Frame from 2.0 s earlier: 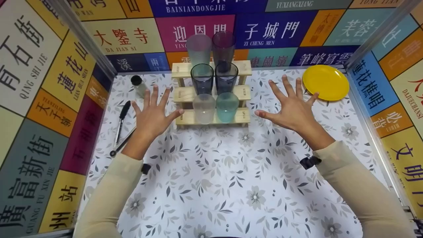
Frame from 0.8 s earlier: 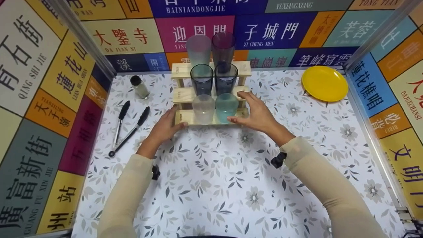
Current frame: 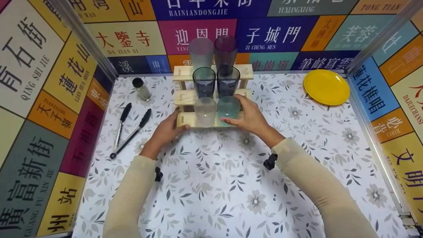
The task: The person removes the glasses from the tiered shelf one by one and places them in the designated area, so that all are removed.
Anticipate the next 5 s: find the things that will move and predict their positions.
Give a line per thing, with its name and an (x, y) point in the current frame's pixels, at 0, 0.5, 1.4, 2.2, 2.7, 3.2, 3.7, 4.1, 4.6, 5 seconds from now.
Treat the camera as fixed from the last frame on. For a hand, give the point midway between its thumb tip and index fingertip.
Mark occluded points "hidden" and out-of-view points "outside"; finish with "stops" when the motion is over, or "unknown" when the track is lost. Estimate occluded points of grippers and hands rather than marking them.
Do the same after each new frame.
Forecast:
frosted teal cup: (229, 110) (228, 110) (246, 109) (264, 106) (268, 103) stops
right hand: (231, 105) (231, 105) (249, 102) (267, 99) (270, 96) (271, 97) (272, 96) (271, 96) (275, 94) (272, 90)

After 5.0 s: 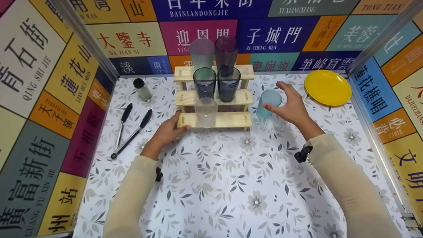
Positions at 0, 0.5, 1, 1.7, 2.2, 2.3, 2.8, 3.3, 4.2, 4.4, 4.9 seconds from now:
short frosted clear cup: (206, 112) (206, 112) (206, 112) (206, 112) (206, 112) (206, 112) (207, 112) (207, 112) (221, 111) (226, 111) (236, 110)
right hand: (273, 91) (259, 96) (244, 105) (226, 112) (216, 110) (214, 110) (210, 108) (208, 107) (223, 106) (228, 106) (238, 105)

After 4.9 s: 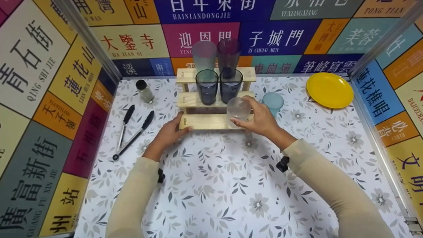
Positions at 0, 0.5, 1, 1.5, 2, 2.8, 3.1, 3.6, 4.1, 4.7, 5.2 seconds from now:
short frosted clear cup: (238, 112) (248, 114) (258, 115) (268, 116) (279, 117) (292, 115) (294, 112) (294, 108) (293, 106) stops
right hand: (240, 107) (250, 109) (260, 109) (271, 111) (281, 111) (295, 108) (297, 105) (297, 101) (295, 99) stops

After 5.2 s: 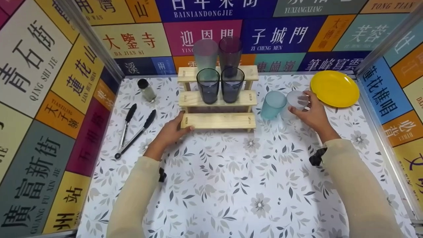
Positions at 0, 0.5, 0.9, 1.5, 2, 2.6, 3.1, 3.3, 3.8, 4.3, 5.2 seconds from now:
dark blue-gray glass: (232, 85) (232, 85) (232, 85) (232, 85) (232, 85) (232, 85) (232, 84) (232, 84) (232, 85) (233, 85) (250, 84)
right hand: (300, 96) (305, 91) (295, 85) (270, 83) (252, 83) (240, 79) (234, 76) (233, 75) (232, 74) (233, 75) (251, 75)

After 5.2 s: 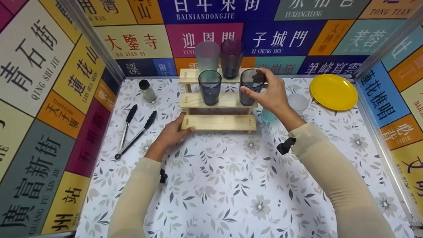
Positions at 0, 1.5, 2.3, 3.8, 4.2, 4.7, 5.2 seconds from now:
dark blue-gray glass: (251, 87) (294, 90) (313, 90) (321, 103) (318, 107) stops
right hand: (253, 77) (297, 80) (317, 78) (326, 93) (322, 97) stops

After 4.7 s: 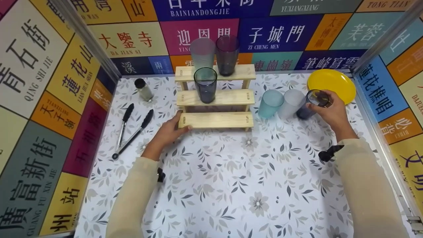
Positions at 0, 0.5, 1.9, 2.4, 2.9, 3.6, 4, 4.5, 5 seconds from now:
right hand: (317, 94) (319, 93) (224, 84) (213, 78) (209, 75) (207, 74) (207, 74) (208, 74) (214, 75)

